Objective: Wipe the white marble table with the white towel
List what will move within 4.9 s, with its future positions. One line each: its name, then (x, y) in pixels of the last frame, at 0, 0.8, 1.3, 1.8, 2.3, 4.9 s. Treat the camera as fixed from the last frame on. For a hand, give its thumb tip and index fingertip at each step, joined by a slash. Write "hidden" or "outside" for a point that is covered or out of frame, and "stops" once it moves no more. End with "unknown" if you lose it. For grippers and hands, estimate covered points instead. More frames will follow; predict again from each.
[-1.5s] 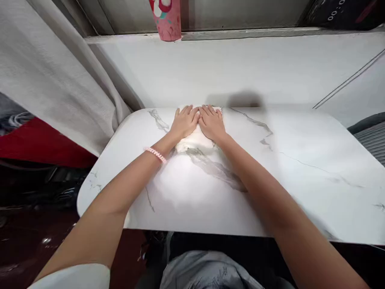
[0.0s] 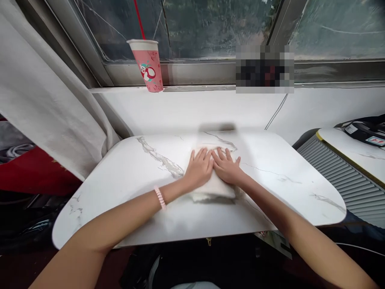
white towel: (214, 175) (214, 146) (224, 169) (247, 181) (228, 144) (232, 164)
left hand: (212, 160)/(212, 151) (212, 135)/(212, 131) (223, 156)/(220, 148) (246, 169)/(241, 157) (227, 137)/(227, 131) (231, 156)/(228, 146)
right hand: (212, 159)/(211, 151) (214, 136)/(212, 131) (224, 157)/(220, 148) (246, 168)/(238, 156) (229, 135)/(226, 130) unknown

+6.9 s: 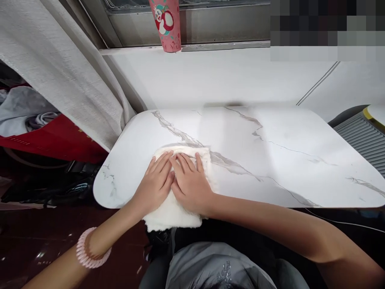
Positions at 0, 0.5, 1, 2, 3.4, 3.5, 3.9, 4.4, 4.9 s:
white towel: (178, 187) (160, 138) (156, 123) (154, 162) (233, 188) (238, 186) (238, 142) (242, 121) (262, 158)
left hand: (173, 172)/(178, 155) (155, 125)/(162, 120) (150, 113)/(156, 109) (147, 151)/(151, 142) (227, 175)/(233, 155) (231, 172)/(236, 153) (232, 130)/(235, 123) (237, 109)/(241, 107) (262, 147)/(257, 136)
right hand: (173, 179)/(171, 158) (155, 129)/(155, 118) (150, 116)/(150, 106) (149, 157)/(144, 142) (230, 182)/(218, 159) (234, 178)/(223, 156) (237, 135)/(229, 122) (242, 112)/(234, 105) (264, 150)/(254, 136)

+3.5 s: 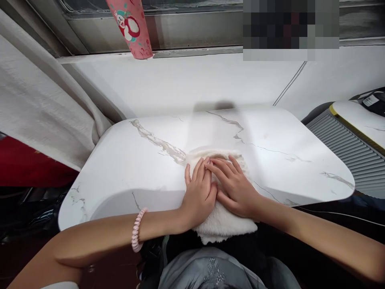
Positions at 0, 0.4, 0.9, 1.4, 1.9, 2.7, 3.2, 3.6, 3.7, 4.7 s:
white towel: (220, 195) (220, 147) (223, 125) (243, 162) (274, 176) (250, 121) (258, 129) (308, 162) (316, 168) (273, 121)
left hand: (213, 180)/(217, 159) (213, 136)/(216, 127) (217, 113)/(221, 111) (242, 151)/(237, 140) (272, 165)/(266, 150) (248, 109)/(247, 106) (259, 119)/(254, 112) (310, 154)/(301, 139) (322, 160)/(312, 144) (277, 112)/(274, 107)
right hand: (216, 187)/(202, 165) (218, 140)/(209, 128) (222, 116)/(214, 109) (244, 154)/(234, 141) (272, 170)/(262, 150) (251, 107)/(242, 104) (259, 115)/(251, 111) (309, 150)/(298, 138) (320, 155)/(309, 143) (276, 112)/(268, 106)

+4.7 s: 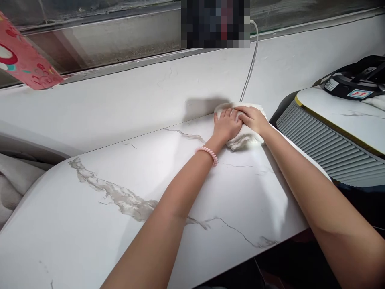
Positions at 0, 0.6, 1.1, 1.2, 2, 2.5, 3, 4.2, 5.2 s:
white towel: (240, 127) (240, 130) (239, 152) (238, 160) (222, 188) (198, 139) (196, 136) (180, 221) (167, 248)
left hand: (240, 118)/(238, 111) (238, 120)/(236, 113) (239, 143)/(236, 132) (239, 151)/(235, 138) (222, 179)/(220, 160) (194, 130)/(197, 123) (192, 124)/(195, 119) (174, 208)/(178, 185) (161, 228)/(168, 196)
right hand: (240, 117)/(232, 111) (238, 118)/(231, 112) (242, 144)/(232, 133) (242, 152)/(231, 140) (226, 178)/(211, 164) (198, 130)/(190, 123) (196, 124)/(188, 119) (178, 211)/(169, 188) (164, 240)/(152, 212)

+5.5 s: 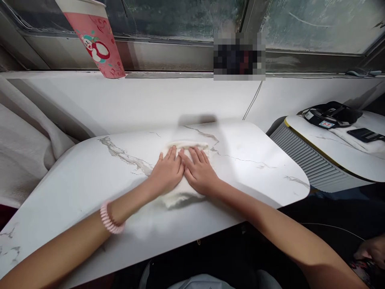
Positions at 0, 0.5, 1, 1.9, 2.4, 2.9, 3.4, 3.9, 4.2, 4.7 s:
white towel: (186, 174) (177, 145) (175, 140) (140, 220) (132, 157) (133, 143) (113, 172) (60, 247) (66, 229) (94, 160)
left hand: (183, 163)/(183, 151) (176, 134)/(177, 128) (172, 129)/(174, 125) (137, 206)/(143, 185) (129, 147)/(135, 139) (127, 133)/(133, 128) (107, 161)/(114, 151) (44, 233)/(63, 205) (58, 208)/(74, 187) (91, 149)/(100, 141)
right hand: (184, 169)/(180, 153) (177, 140)/(174, 129) (173, 133)/(172, 126) (136, 221)/(138, 193) (127, 154)/(130, 142) (126, 138)/(127, 131) (105, 171)/(108, 155) (34, 260)/(49, 219) (47, 232)/(60, 198) (84, 159)/(92, 144)

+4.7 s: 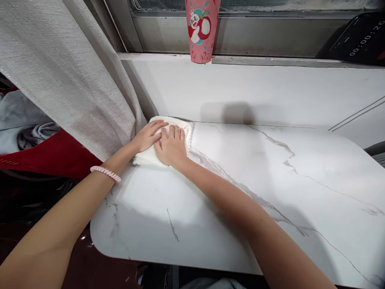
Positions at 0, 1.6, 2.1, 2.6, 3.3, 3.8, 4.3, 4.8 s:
white towel: (163, 143) (144, 185) (160, 138) (168, 174) (179, 163) (206, 139) (227, 216) (244, 171)
right hand: (158, 141)/(164, 128) (137, 182)/(143, 160) (156, 135)/(161, 127) (164, 174)/(167, 156) (177, 163)/(179, 148) (206, 137)/(205, 126) (228, 224)/(222, 192) (247, 172)/(242, 154)

